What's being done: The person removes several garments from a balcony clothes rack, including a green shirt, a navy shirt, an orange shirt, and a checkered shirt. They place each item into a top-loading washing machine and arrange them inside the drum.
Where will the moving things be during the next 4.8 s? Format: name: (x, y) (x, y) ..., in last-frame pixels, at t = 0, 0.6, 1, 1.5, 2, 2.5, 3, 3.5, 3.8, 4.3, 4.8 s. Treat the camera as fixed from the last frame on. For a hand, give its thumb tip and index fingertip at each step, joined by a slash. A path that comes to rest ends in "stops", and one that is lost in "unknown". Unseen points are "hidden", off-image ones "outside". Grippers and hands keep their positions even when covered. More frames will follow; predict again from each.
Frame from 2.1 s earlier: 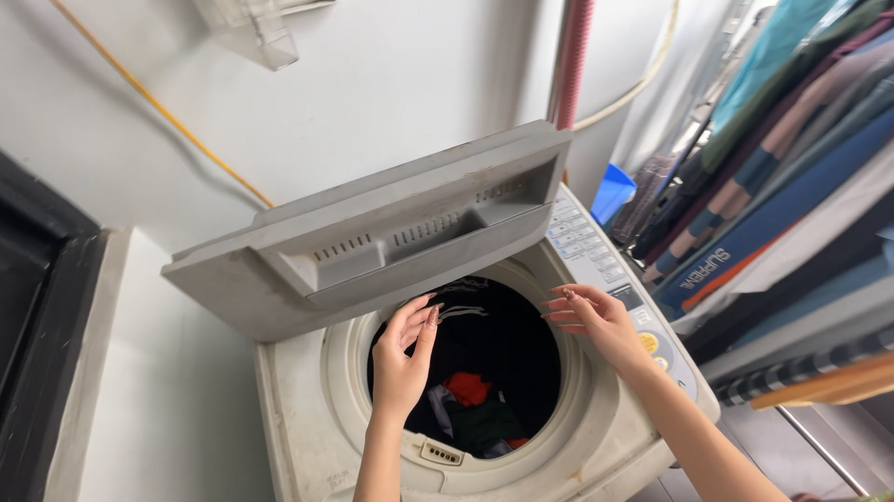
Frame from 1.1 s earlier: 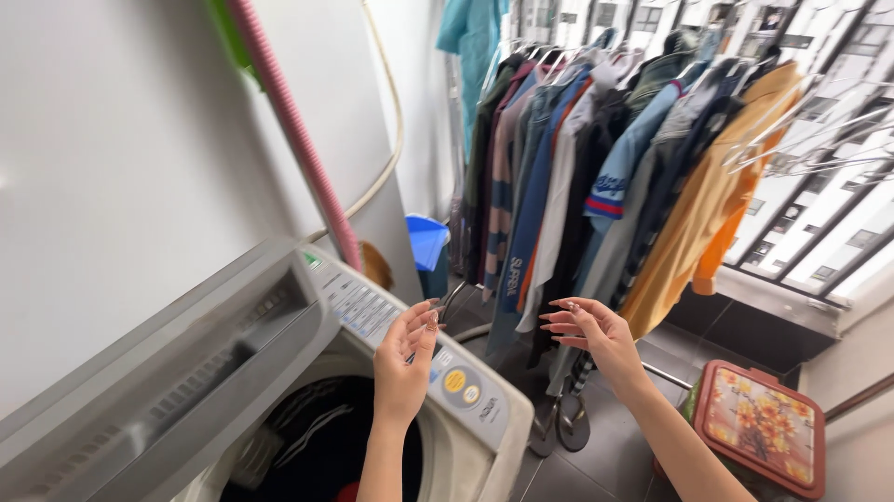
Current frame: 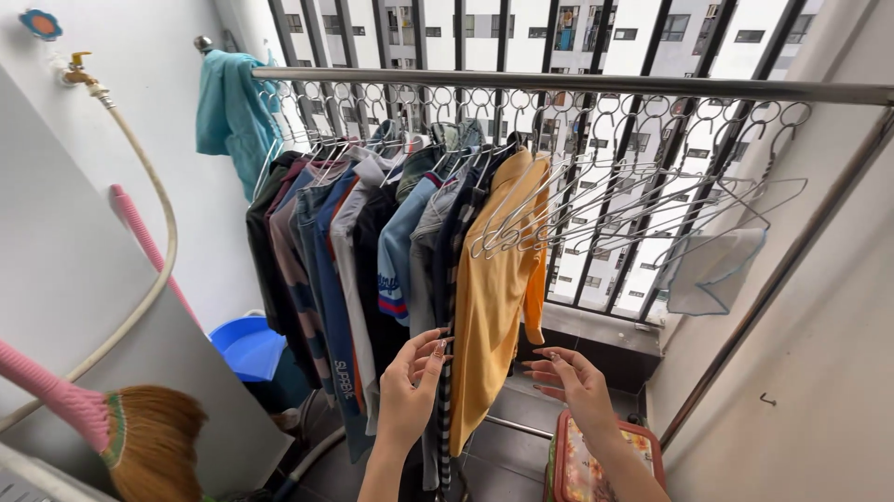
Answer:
orange collared shirt: (496, 286) (496, 286) (496, 286) (496, 286) (490, 278) (494, 280) (499, 290) (508, 290) (517, 285) (530, 275) (539, 276)
left hand: (440, 352)/(442, 333) (474, 297)/(478, 285) (462, 264)/(469, 250) (443, 234)/(450, 220) (469, 238)/(477, 223) (463, 244)/(470, 231) (473, 247)/(470, 221) (477, 244)/(479, 225) (482, 223)/(480, 208) (530, 183)/(505, 169) (548, 199)/(532, 204)
right hand: (556, 357)/(541, 353) (542, 325)/(528, 321) (493, 261)/(491, 257) (481, 209)/(482, 207) (488, 222)/(490, 222) (491, 231)/(503, 240) (492, 240)/(505, 251) (514, 245)/(520, 257) (530, 243)/(533, 257) (548, 241)/(552, 255) (553, 238)/(557, 253)

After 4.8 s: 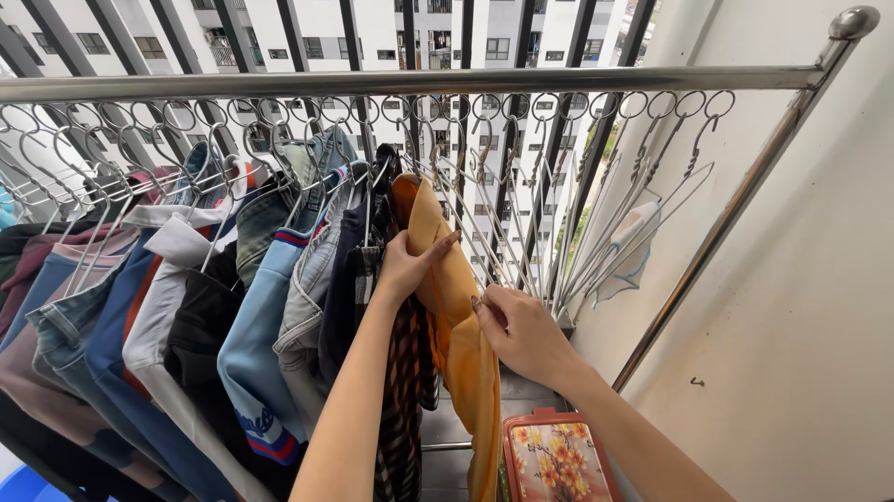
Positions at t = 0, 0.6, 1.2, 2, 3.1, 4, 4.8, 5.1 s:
orange collared shirt: (461, 328) (442, 349) (425, 370) (417, 397) (439, 399) (455, 380) (446, 384) (450, 392)
white wire hanger: hidden hidden hidden (410, 248) (419, 247) (406, 264) (379, 235) (380, 238)
left hand: (457, 238)/(434, 240) (465, 289)/(446, 287) (447, 308)/(432, 295) (410, 332)/(410, 322) (434, 292)/(443, 345) (390, 302)/(411, 302) (339, 233)/(356, 220) (345, 232)/(361, 219)
right hand: (481, 305)/(490, 323) (457, 329)/(474, 344) (437, 365)/(456, 377) (428, 401)/(452, 417) (403, 385)/(426, 385) (446, 384)/(459, 400) (431, 332)/(437, 328) (429, 319)/(437, 318)

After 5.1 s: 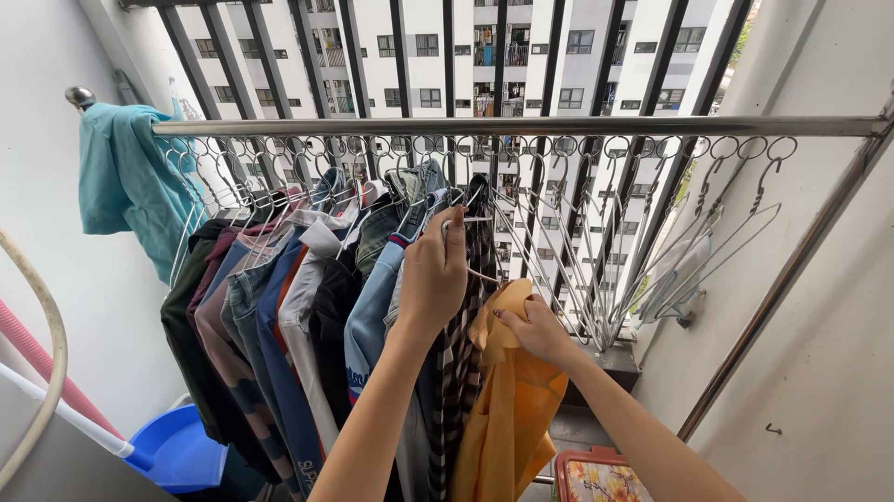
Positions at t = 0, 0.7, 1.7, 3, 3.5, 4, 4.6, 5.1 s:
orange collared shirt: (513, 397) (520, 390) (582, 430) outside outside outside outside outside
white wire hanger: (475, 237) (486, 256) stops
left hand: (460, 220)/(467, 216) (479, 303)/(471, 281) (533, 351)/(524, 322) (580, 367)/(567, 376) (477, 409)/(482, 408) outside outside (406, 428)/(423, 461)
right hand: (502, 319)/(508, 322) (528, 316)/(530, 331) (691, 359)/(674, 334) (667, 484)/(668, 427) (619, 433)/(619, 445) (661, 367)/(648, 381) (751, 331)/(734, 326) (745, 396)/(742, 419)

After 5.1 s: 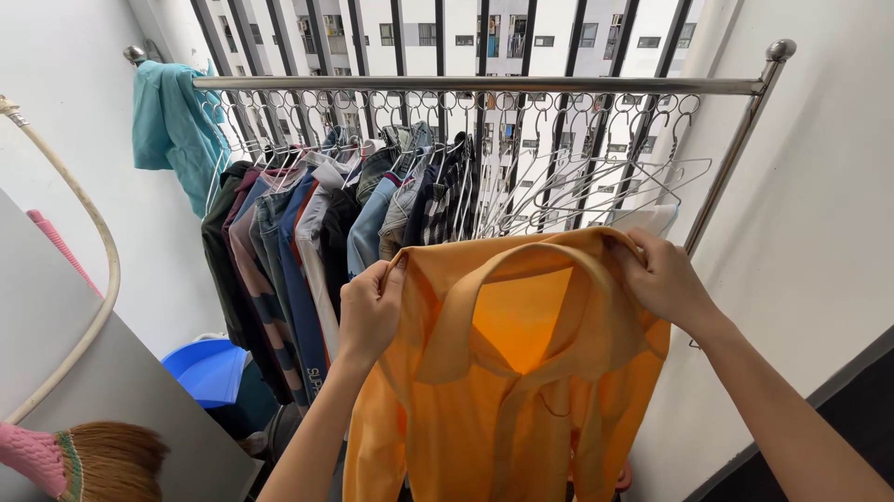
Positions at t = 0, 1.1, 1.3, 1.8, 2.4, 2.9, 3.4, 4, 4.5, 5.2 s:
orange collared shirt: (510, 370) (503, 382) (504, 382) (514, 375) (492, 355) (507, 363) (494, 366) (474, 340) (454, 342) (439, 364)
left hand: (396, 267)/(407, 292) (493, 292)/(494, 312) (494, 288)/(495, 316) (499, 290)/(499, 289) (502, 276)/(503, 268) (428, 298)/(427, 312) (486, 320)/(472, 315) (457, 254)/(462, 252) (422, 247)/(436, 249) (308, 263)/(323, 259)
right hand: (617, 244)/(617, 262) (534, 278)/(530, 277) (517, 278)/(512, 285) (513, 296)/(519, 268) (485, 360)/(503, 356) (526, 313)/(514, 284) (515, 329)/(502, 299) (464, 371)/(522, 289) (469, 391)/(479, 387) (508, 436)/(487, 417)

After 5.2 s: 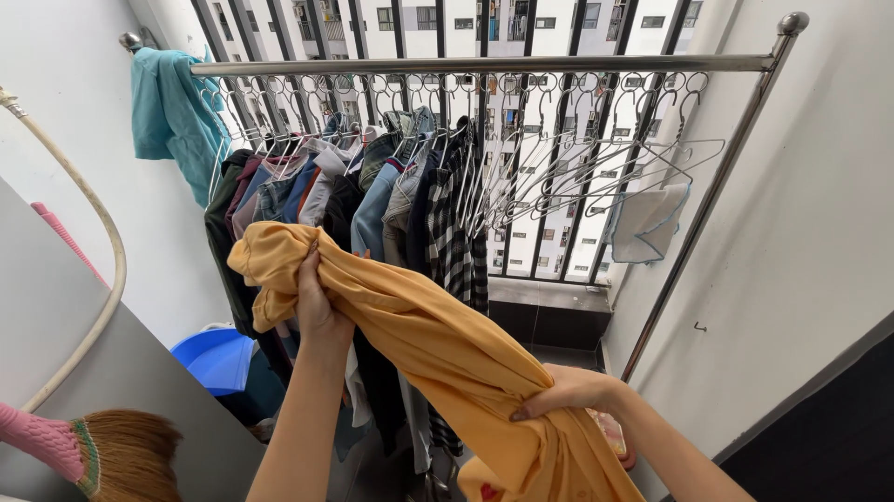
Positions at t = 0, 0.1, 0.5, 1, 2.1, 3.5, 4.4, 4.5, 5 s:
orange collared shirt: (447, 349) (445, 350) (437, 348) (409, 314) (355, 350) outside outside outside outside
left hand: (314, 250)/(328, 246) (310, 253)/(316, 249) (284, 276)/(281, 269) (259, 276)/(264, 274) (264, 369)/(226, 350) outside outside outside outside
right hand: (517, 418)/(495, 400) (523, 432)/(497, 405) (547, 376)/(528, 373) (526, 291)/(520, 286) (447, 263)/(443, 261) (202, 393)/(191, 387) outside outside outside

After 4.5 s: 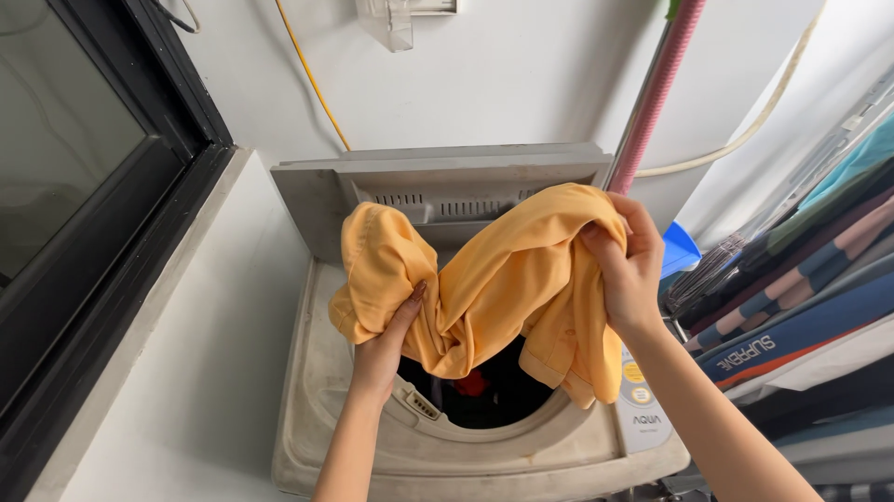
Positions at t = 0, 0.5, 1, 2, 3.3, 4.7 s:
orange collared shirt: (489, 286) (457, 314) (462, 347) (470, 362) (496, 386) (505, 387)
left hand: (424, 298)/(403, 269) (424, 327)/(426, 301) (440, 344)/(433, 330) (455, 342)/(447, 347) (400, 339)/(400, 326) (367, 339)/(365, 326)
right hand: (588, 227)/(594, 195) (517, 276)/(524, 250) (539, 322)/(522, 307) (473, 311)/(502, 309) (427, 413)/(429, 385) (404, 381)/(402, 372)

